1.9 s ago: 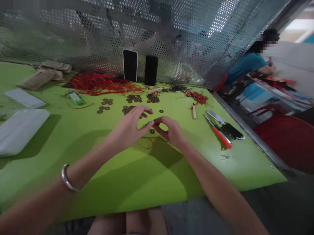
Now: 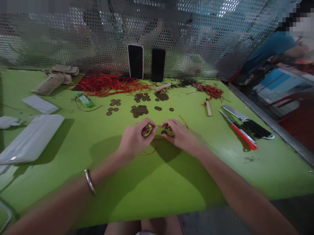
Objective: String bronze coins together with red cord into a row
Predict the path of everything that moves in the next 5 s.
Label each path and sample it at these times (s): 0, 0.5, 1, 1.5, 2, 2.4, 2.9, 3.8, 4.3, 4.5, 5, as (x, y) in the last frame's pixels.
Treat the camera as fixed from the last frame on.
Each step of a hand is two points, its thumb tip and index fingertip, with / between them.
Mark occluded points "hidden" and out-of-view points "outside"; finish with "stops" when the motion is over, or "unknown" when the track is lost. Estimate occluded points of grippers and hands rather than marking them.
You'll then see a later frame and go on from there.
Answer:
bronze coin: (164, 133) (164, 132) (164, 133) (165, 127) (165, 125) (165, 125) (161, 130) (161, 131) (161, 132) (160, 133) (155, 137)
red cord: (156, 140) (157, 139) (157, 139) (159, 139) (159, 139) (160, 139) (160, 139) (168, 139) (173, 132) (173, 132) (175, 136)
left hand: (155, 130)/(154, 131) (155, 130)/(153, 131) (155, 129)/(153, 130) (153, 129)/(152, 130) (154, 131)/(153, 132) (155, 133)/(155, 133) (158, 134)/(157, 134) (161, 136)/(162, 129) (162, 138)/(163, 131) (162, 139)/(163, 132) (155, 140)/(157, 138)
right hand: (164, 134)/(162, 129) (164, 135)/(161, 131) (163, 136)/(160, 129) (166, 126)/(168, 121) (167, 124)/(172, 122) (168, 124)/(172, 122) (163, 131)/(168, 129) (171, 123)/(175, 121) (199, 109)/(202, 104) (204, 110)/(203, 106) (209, 119)/(205, 117)

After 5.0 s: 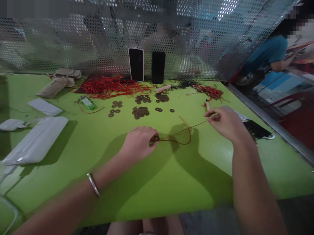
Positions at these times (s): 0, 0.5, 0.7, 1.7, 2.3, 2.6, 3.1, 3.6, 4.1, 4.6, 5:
red cord: (176, 136) (176, 138) (177, 139) (179, 137) (170, 130) (170, 131) (170, 131) (170, 132) (174, 135) (171, 136) (169, 135)
row of strung bronze coins: (152, 140) (149, 140) (149, 140) (150, 140) (151, 140) (151, 139) (149, 139) (147, 140) (144, 140) hidden hidden
left hand: (156, 140)/(158, 139) (152, 141)/(155, 138) (153, 141)/(155, 139) (152, 141)/(155, 140) (153, 141)/(155, 139) (152, 142)/(155, 137) (157, 143)/(161, 135) (161, 147)/(167, 134) (170, 155)/(171, 146) (157, 144)/(157, 135) (154, 141)/(156, 139)
right hand: (209, 119)/(205, 117) (212, 128)/(206, 125) (214, 133)/(207, 131) (187, 109)/(187, 111) (196, 104)/(195, 102) (194, 106)/(192, 105) (194, 109)/(191, 108) (194, 109)/(190, 108) (194, 109)/(191, 108) (173, 117)/(170, 118) (168, 122)/(166, 124)

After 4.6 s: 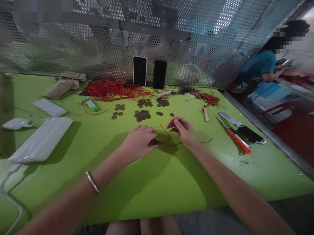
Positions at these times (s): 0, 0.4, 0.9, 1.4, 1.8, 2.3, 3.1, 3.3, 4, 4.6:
red cord: (172, 139) (170, 138) (170, 137) (166, 137) (166, 137) (166, 138) (163, 136) (163, 136) (162, 137) (164, 140)
left hand: (158, 146)/(159, 138) (156, 143)/(158, 142) (155, 144)/(155, 142) (155, 146)/(154, 142) (156, 146)/(154, 142) (156, 146)/(156, 140) (154, 142)/(156, 138) (155, 141)/(156, 139) (154, 142)/(155, 138) (153, 141)/(154, 141)
right hand: (174, 121)/(171, 122) (170, 125)/(167, 127) (167, 127)/(164, 129) (162, 133)/(160, 135) (162, 134)/(160, 134) (162, 133)/(161, 134) (163, 135)/(161, 134) (163, 135)/(160, 134) (159, 139)/(160, 138) (159, 140)/(156, 139)

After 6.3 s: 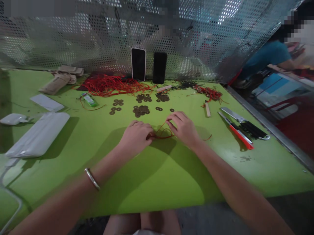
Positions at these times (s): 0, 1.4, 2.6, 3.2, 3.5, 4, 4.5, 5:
red cord: (166, 134) (175, 132) (186, 130) stops
row of strung bronze coins: (150, 136) (150, 136) (151, 134) (152, 131) stops
left hand: (153, 138)/(154, 137) (154, 139)/(154, 134) (152, 137)/(155, 135) (155, 134)/(157, 135) (158, 134)/(160, 130) (162, 131)/(161, 131) (161, 133)/(162, 134) (162, 134)/(161, 135)
right hand: (167, 122)/(166, 122) (212, 105)/(211, 103) (162, 133)/(160, 135) (163, 137)/(161, 129) (165, 135)/(161, 128) (165, 136)/(159, 128) (162, 138)/(154, 121) (163, 140)/(161, 131)

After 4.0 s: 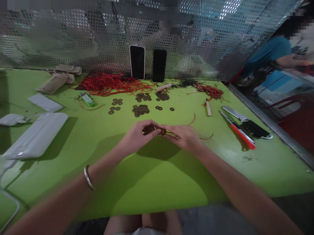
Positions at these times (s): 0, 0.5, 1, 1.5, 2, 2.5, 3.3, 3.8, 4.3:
bronze coin: (163, 131) (164, 132) (164, 133) (166, 130) (169, 127) (172, 124) (167, 130) (166, 131) hidden
red cord: (186, 131) (188, 130) (188, 130) (189, 130) (193, 128) (197, 126) (192, 128) (194, 129) hidden
row of strung bronze coins: (152, 130) (152, 132) (152, 131) (155, 130) (157, 128) (160, 124) (158, 132) (158, 130) hidden
left hand: (162, 131)/(161, 131) (160, 133)/(162, 133) (162, 134)/(161, 135) (158, 135)/(159, 127) (159, 133)/(160, 121) (158, 131)/(160, 118) (161, 136)/(164, 128) (159, 135)/(163, 127) (153, 94)/(153, 87)
right hand: (164, 136)/(159, 128) (162, 138)/(154, 121) (163, 140)/(161, 130) (165, 137)/(164, 129) (169, 135)/(168, 127) (172, 132)/(172, 123) (168, 137)/(165, 129) (166, 137)/(163, 130) unknown

